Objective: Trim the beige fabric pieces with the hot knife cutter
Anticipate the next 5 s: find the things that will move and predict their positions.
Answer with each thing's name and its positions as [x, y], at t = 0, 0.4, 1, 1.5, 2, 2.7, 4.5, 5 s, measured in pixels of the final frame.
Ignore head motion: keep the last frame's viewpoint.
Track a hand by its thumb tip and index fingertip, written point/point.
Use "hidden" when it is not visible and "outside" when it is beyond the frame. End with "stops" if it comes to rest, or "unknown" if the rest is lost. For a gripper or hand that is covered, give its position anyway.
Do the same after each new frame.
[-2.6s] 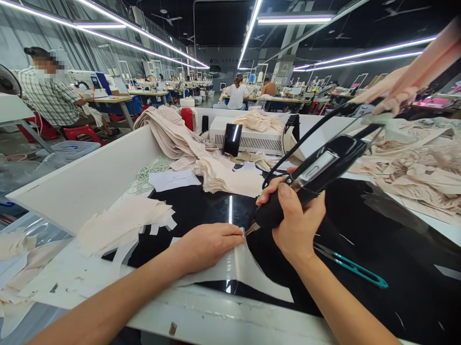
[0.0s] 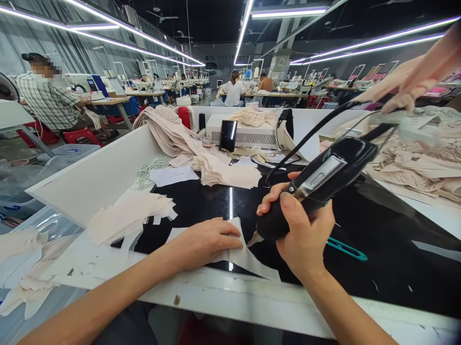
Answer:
black hot knife cutter: [316, 187] [383, 210] [404, 219] [355, 203] [340, 197] [317, 189] [393, 177] [393, 177]
teal thread snips: [341, 247] [341, 247] [341, 247] [341, 247] [341, 247] [341, 247] hidden [270, 293]
beige fabric piece: [231, 251] [216, 238] [215, 237] [215, 240] [213, 240] [215, 239] [232, 287] [234, 318]
left hand: [228, 243]/[241, 250] [239, 250]/[255, 256] [237, 258]/[251, 263] [246, 264]/[252, 263] [242, 255]/[253, 260] [237, 256]/[253, 259] [251, 257]/[236, 245] [261, 284]/[241, 276]
right hand: [278, 190]/[291, 181] [325, 211]/[336, 195] [332, 220]/[340, 202] [297, 205]/[312, 192] [290, 199]/[306, 184] [282, 192]/[296, 181] unknown

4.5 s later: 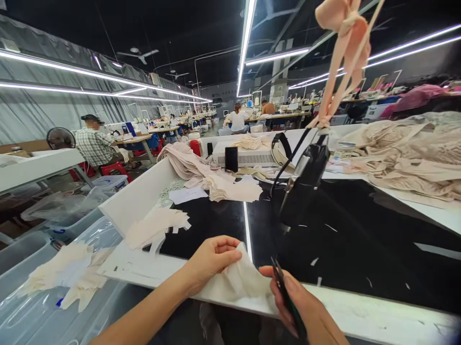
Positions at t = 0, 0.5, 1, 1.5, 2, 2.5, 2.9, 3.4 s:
teal thread snips: hidden [269, 285] [262, 287] [256, 289] stops
beige fabric piece: [236, 281] [235, 294] [234, 302] stops
left hand: [248, 252]/[241, 250] [251, 263]/[243, 270] [260, 275]/[245, 278] stops

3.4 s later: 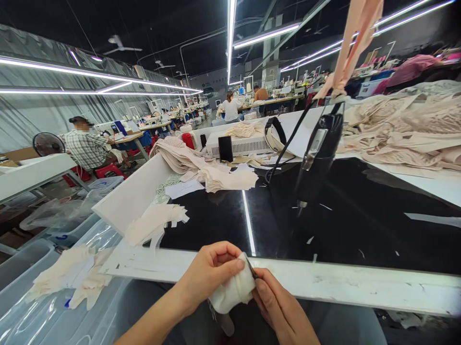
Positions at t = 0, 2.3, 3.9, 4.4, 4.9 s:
teal thread snips: [254, 272] [319, 223] stops
beige fabric piece: [233, 288] [265, 312] [202, 297] [199, 295] [198, 296]
left hand: [254, 259]/[243, 265] [269, 330]/[260, 319] [213, 251]/[214, 261] [210, 255]/[209, 263] [207, 255]/[209, 262]
right hand: [256, 275]/[239, 285] [321, 228]/[320, 216] [271, 304]/[248, 279] outside outside/[259, 343]

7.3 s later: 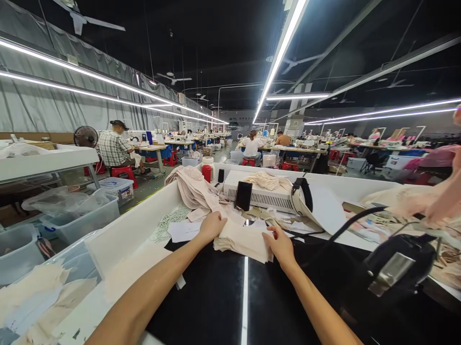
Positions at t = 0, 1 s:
left hand: [228, 219]/[222, 218] [237, 233]/[237, 226]
right hand: [262, 228]/[265, 227] [236, 241]/[237, 231]

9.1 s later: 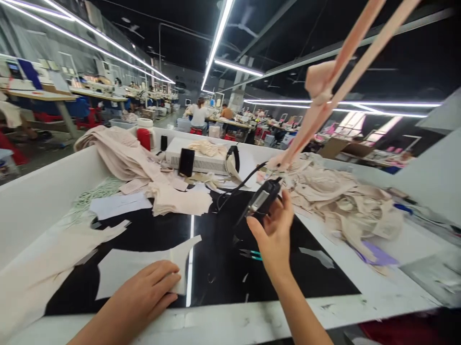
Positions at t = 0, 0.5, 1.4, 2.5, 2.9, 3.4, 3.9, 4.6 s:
black hot knife cutter: [259, 206] [248, 204] [198, 249] [178, 259] [164, 262] [163, 262] [167, 259] [172, 255]
beige fabric piece: [144, 266] [143, 268] [162, 265] stops
left hand: [176, 287]/[181, 281] [182, 286]/[183, 290] [189, 285]/[189, 287] [187, 286]/[193, 291] [189, 296]/[193, 290] stops
right hand: [246, 211]/[279, 189] [215, 216]/[231, 203] [211, 247]/[227, 220] [211, 248]/[227, 226] [209, 248]/[225, 227] [208, 247]/[226, 226] [212, 242]/[229, 223] [209, 240]/[226, 223]

